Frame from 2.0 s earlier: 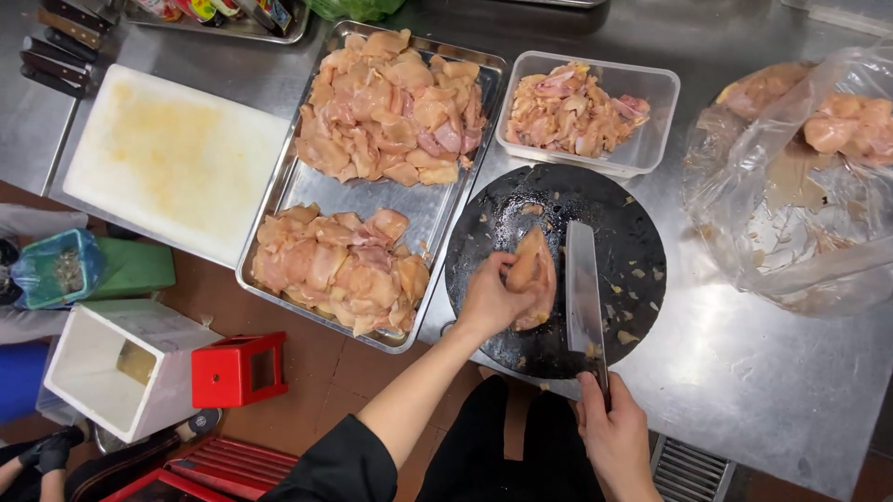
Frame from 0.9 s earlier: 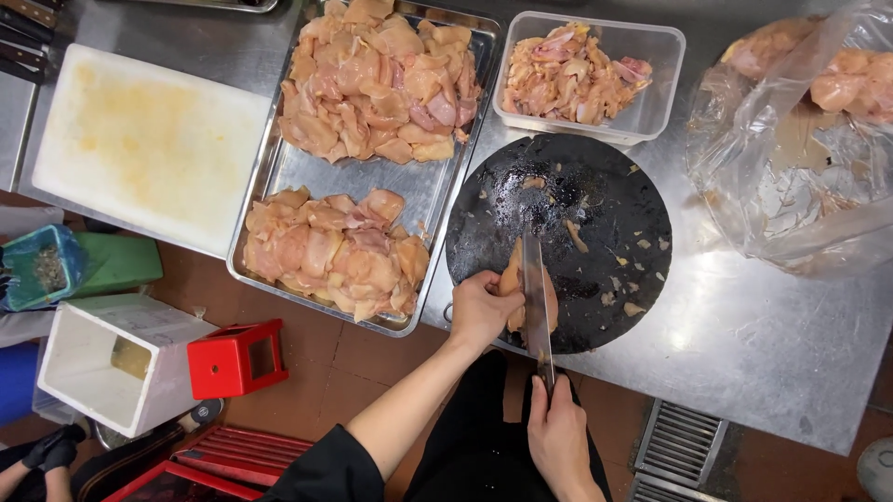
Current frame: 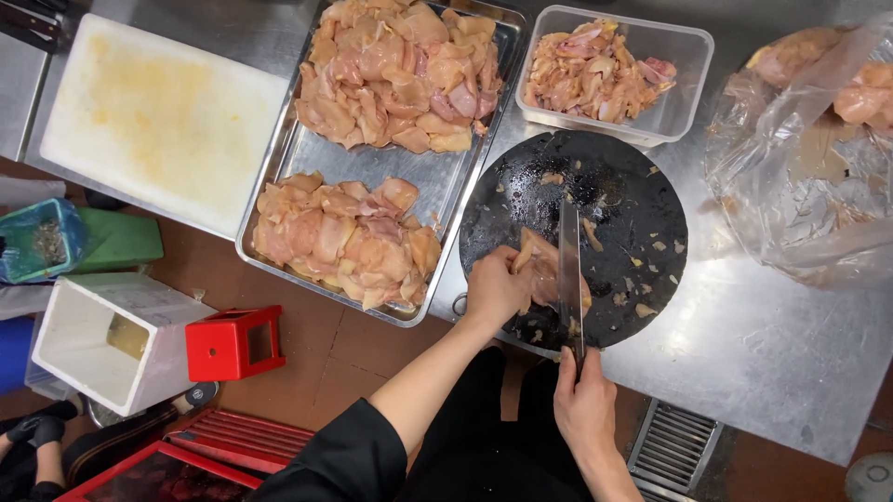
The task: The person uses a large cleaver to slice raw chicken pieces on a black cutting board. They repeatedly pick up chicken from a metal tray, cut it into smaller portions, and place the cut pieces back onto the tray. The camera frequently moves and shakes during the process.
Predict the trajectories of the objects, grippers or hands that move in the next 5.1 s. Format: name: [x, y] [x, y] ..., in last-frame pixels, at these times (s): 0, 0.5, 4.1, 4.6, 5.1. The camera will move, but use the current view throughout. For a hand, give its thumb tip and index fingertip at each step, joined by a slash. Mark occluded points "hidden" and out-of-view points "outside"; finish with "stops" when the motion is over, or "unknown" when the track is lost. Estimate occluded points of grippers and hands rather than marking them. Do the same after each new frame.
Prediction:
large steel cleaver: [571, 276] [545, 306] hidden hidden hidden
raw chicken breast: [548, 275] [544, 285] hidden hidden [544, 247]
left hand: [531, 263]/[526, 267] [511, 267]/[507, 279] unknown
right hand: [567, 355]/[569, 357] [557, 377]/[566, 388] unknown

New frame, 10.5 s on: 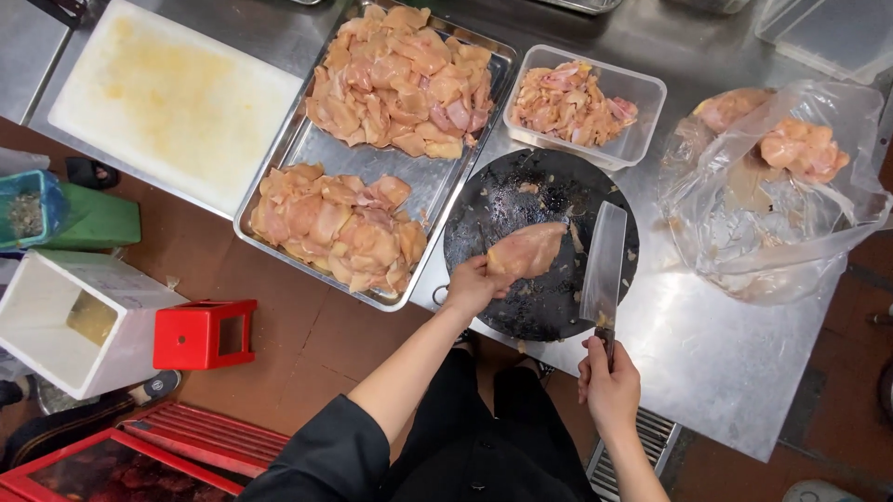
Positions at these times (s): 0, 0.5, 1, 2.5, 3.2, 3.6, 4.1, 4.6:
large steel cleaver: [604, 271] [603, 278] [629, 284] [611, 302] [590, 298] [556, 292] [558, 299] [560, 289]
left hand: [517, 273]/[508, 262] [532, 235]/[515, 213] [510, 324]/[541, 307] [538, 287]/[539, 271] [559, 286]/[557, 270] [556, 285]/[552, 276] stops
right hand: [595, 341]/[582, 353] [597, 347]/[583, 358] [611, 349]/[597, 359] [602, 370]/[590, 378] [586, 367]/[577, 375] [561, 357]/[565, 357] [565, 373]/[575, 370] [571, 353]/[575, 360]

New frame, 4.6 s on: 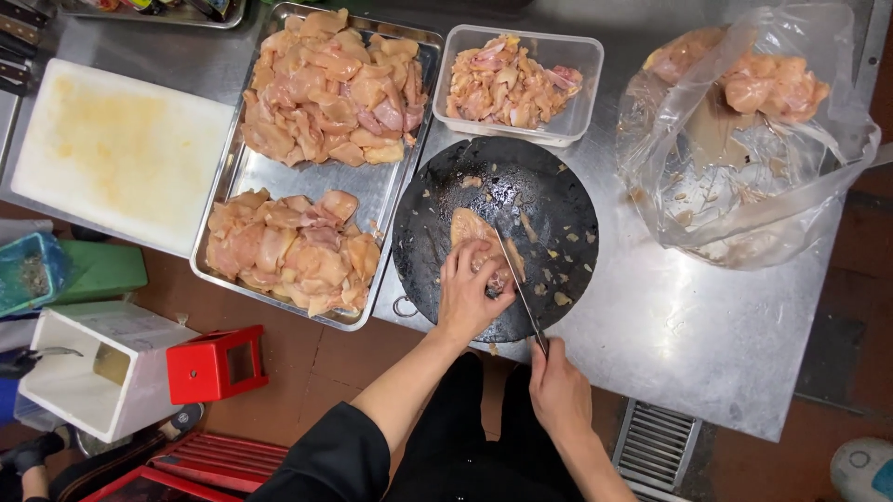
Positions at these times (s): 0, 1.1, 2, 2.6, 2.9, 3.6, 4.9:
large steel cleaver: [518, 283] [523, 259] [718, 252] [625, 266] [612, 266] [590, 262] [525, 286]
raw chicken breast: [479, 244] [480, 250] [473, 238] [486, 261] [488, 275] [495, 275] [498, 257]
left hand: [511, 284]/[501, 271] [502, 293]/[492, 277] [569, 179]/[583, 169] [487, 237]/[479, 239] [492, 265]/[474, 261] [488, 271]/[490, 265] [487, 286]/[488, 274]
right hand: [535, 351]/[543, 357] [545, 316]/[550, 332] [698, 334]/[663, 351] [629, 344]/[605, 362] [615, 341]/[592, 360] [593, 335]/[571, 352] [551, 347]/[558, 370]

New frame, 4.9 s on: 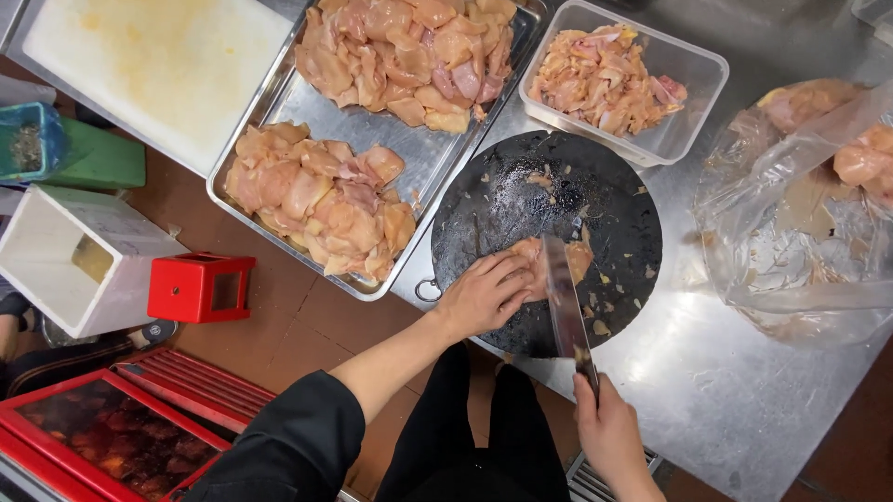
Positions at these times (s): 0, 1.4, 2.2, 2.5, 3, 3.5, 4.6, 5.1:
large steel cleaver: [565, 304] [567, 283] [519, 298] [507, 314] [499, 303] [486, 301] [460, 258] [435, 280]
raw chicken breast: [547, 266] [587, 264] stops
flat raw chicken slice: hidden [483, 237] [487, 286] [486, 284] [484, 282] [482, 278] [473, 287] [440, 256]
left hand: [528, 295]/[532, 282] [479, 243]/[480, 221] [481, 299]/[492, 267] [476, 299]/[492, 268] [475, 297]/[490, 266] [476, 301]/[487, 268] [475, 310]/[485, 272] [427, 269]/[434, 232]
right hand: [578, 375]/[577, 401] [570, 352]/[573, 379] [511, 369]/[494, 395] [496, 377]/[480, 406] [483, 367]/[466, 395] [473, 361]/[454, 388] [440, 338]/[418, 357] [411, 332]/[414, 348]

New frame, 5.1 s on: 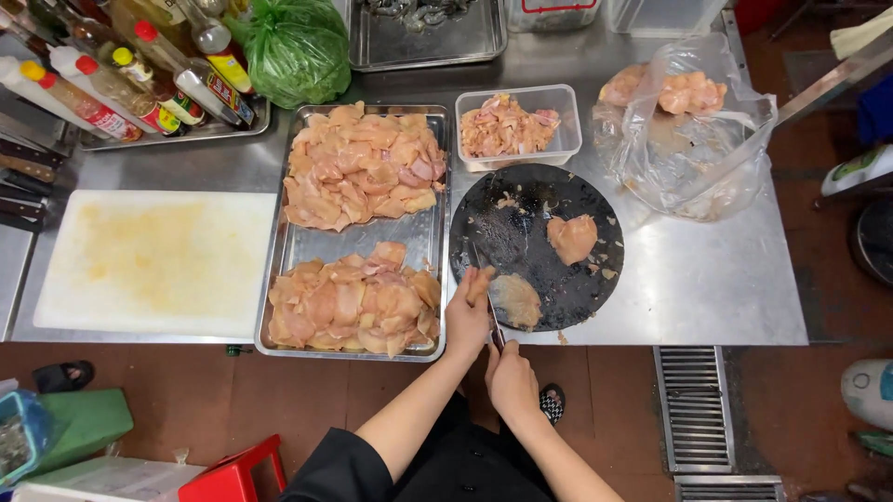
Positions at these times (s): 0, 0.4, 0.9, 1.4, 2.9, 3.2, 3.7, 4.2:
large steel cleaver: [487, 300] [505, 278] [547, 287] [552, 268] [513, 227] [555, 208] [620, 159] [652, 192]
flat raw chicken slice: [479, 283] [446, 272] [425, 274] [501, 239] [526, 240] [530, 239] [518, 239] [518, 239]
left hand: [481, 289]/[468, 266] [468, 272]/[453, 257] [447, 280]/[425, 267] [493, 244]/[516, 235] [526, 258]/[523, 250] [523, 232]/[519, 222] [545, 238]/[549, 225] [510, 130]/[508, 139]
right hand: [493, 346]/[501, 360] [512, 340]/[512, 364] [542, 351]/[533, 373] [546, 330]/[534, 353] [556, 262]/[570, 272] [590, 254]/[601, 271] [636, 226]/[637, 247] [656, 260]/[653, 280]

